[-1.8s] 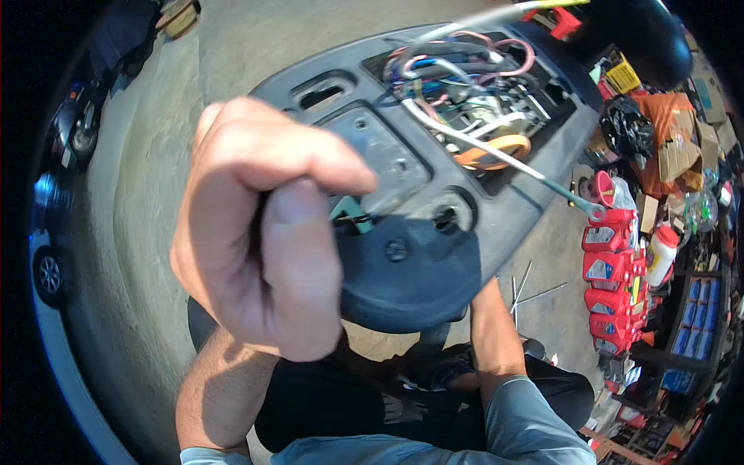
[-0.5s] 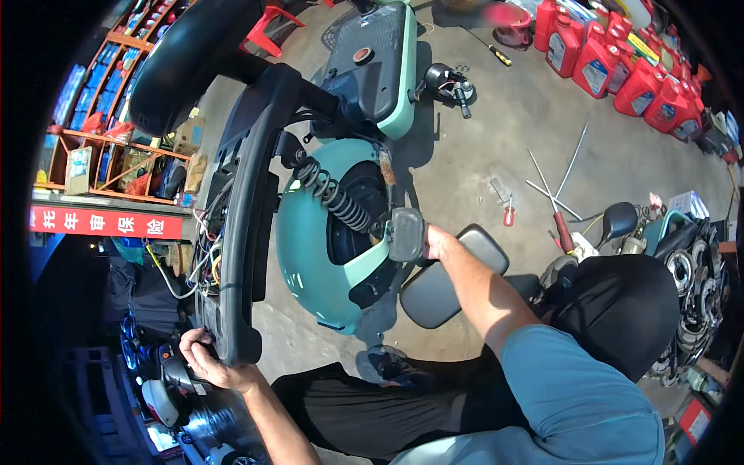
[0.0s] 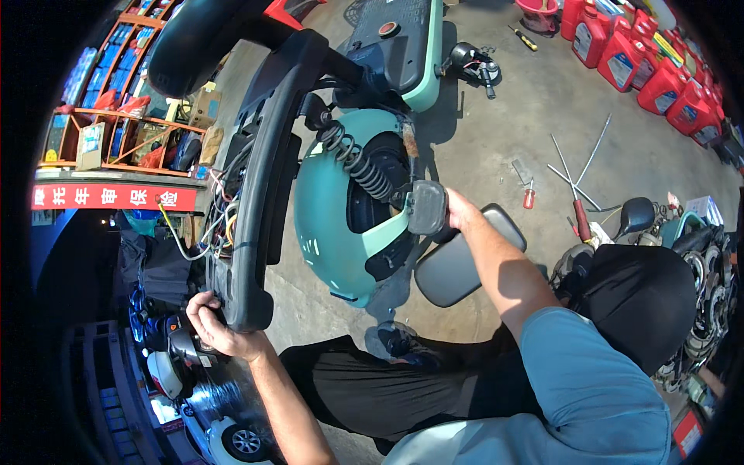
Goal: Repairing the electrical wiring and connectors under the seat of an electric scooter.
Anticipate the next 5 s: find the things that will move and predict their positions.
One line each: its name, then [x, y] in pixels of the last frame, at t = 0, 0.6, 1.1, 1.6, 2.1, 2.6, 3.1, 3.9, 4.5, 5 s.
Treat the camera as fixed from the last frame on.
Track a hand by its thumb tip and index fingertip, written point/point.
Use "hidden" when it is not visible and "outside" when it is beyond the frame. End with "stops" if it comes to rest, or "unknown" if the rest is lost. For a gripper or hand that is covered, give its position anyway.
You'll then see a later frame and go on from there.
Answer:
bundle of coloured scooter wires: [221, 215] [221, 215] [221, 215] [221, 215] [219, 204] [221, 203] [226, 195] [241, 197] [237, 205] [238, 202]
left hand: [199, 312]/[209, 296] [212, 309]/[221, 299] [221, 300]/[230, 289] [221, 285]/[217, 276] [248, 241]/[242, 234] [247, 237]/[241, 232] [250, 242]/[240, 237] [224, 239]/[218, 240] [204, 229]/[208, 232] [208, 231]/[208, 230]
right hand: [423, 184]/[413, 191] [438, 182]/[429, 185] [469, 186]/[466, 176] [485, 173]/[482, 173] [463, 60]/[462, 61] [288, 169]/[285, 159] [276, 189]/[294, 182] [263, 133]/[260, 128] stops

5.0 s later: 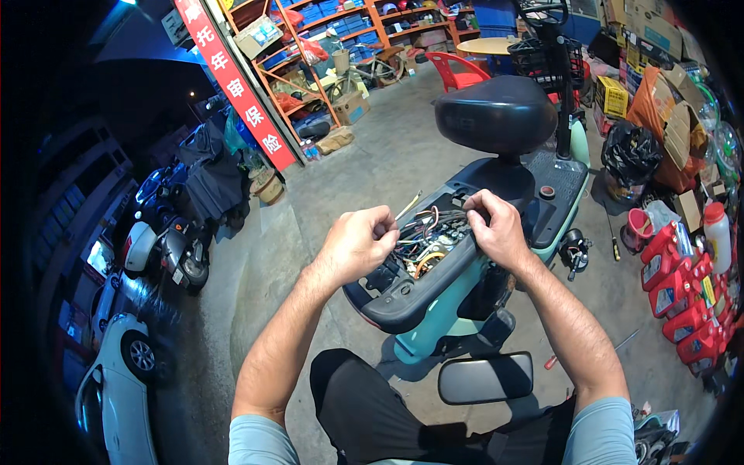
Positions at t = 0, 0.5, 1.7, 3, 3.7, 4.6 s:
bundle of coloured scooter wires: [428, 238] [430, 238] [438, 231] [446, 231] [444, 234] [442, 224]
left hand: [395, 235]/[389, 232] [392, 250]/[388, 246] [424, 248]/[418, 245] [424, 255]/[421, 251] [424, 253]/[425, 249] [427, 242]/[429, 237]
right hand: [473, 213]/[472, 207] [474, 214]/[472, 207] [468, 222]/[461, 219] [474, 212]/[468, 207] [552, 258]/[550, 253] [586, 301]/[584, 301]

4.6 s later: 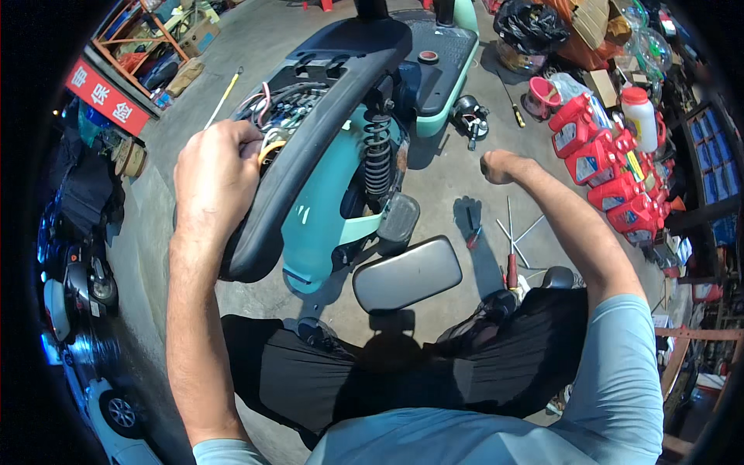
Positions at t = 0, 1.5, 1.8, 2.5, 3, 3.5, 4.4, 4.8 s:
bundle of coloured scooter wires: [277, 116] [260, 118] [259, 118] [261, 118] [261, 120] [265, 118] stops
left hand: [250, 146]/[254, 138] [275, 152]/[271, 153] stops
right hand: [494, 173]/[490, 173] [333, 82]/[331, 71] [324, 106]/[324, 92] [328, 106]/[331, 98] [327, 107]/[329, 101] [326, 106]/[334, 100] stops

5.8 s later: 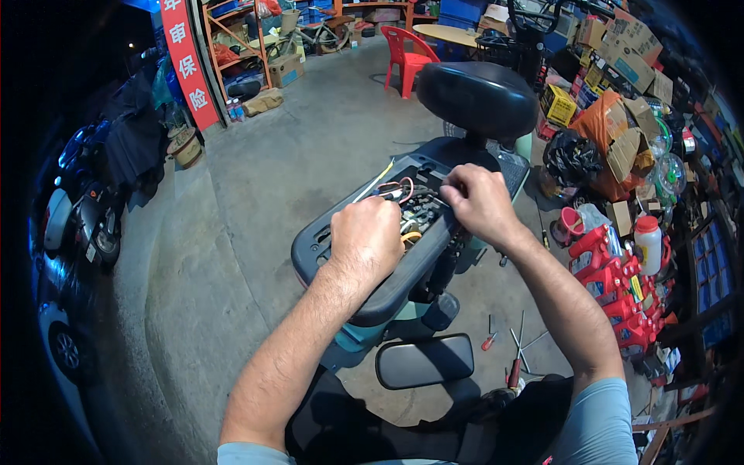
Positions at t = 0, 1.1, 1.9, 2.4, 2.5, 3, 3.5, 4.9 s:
left hand: [391, 227]/[385, 226] [319, 222]/[312, 213] [320, 227]/[320, 213] [335, 214]/[335, 202] [332, 217]/[333, 204] [344, 221]/[341, 208] stops
right hand: [447, 192]/[452, 190] [489, 247]/[489, 226] [451, 253]/[454, 207] [456, 222]/[454, 193] [455, 225]/[454, 196] [467, 234]/[465, 202] [461, 231]/[461, 200] [464, 240]/[463, 207]

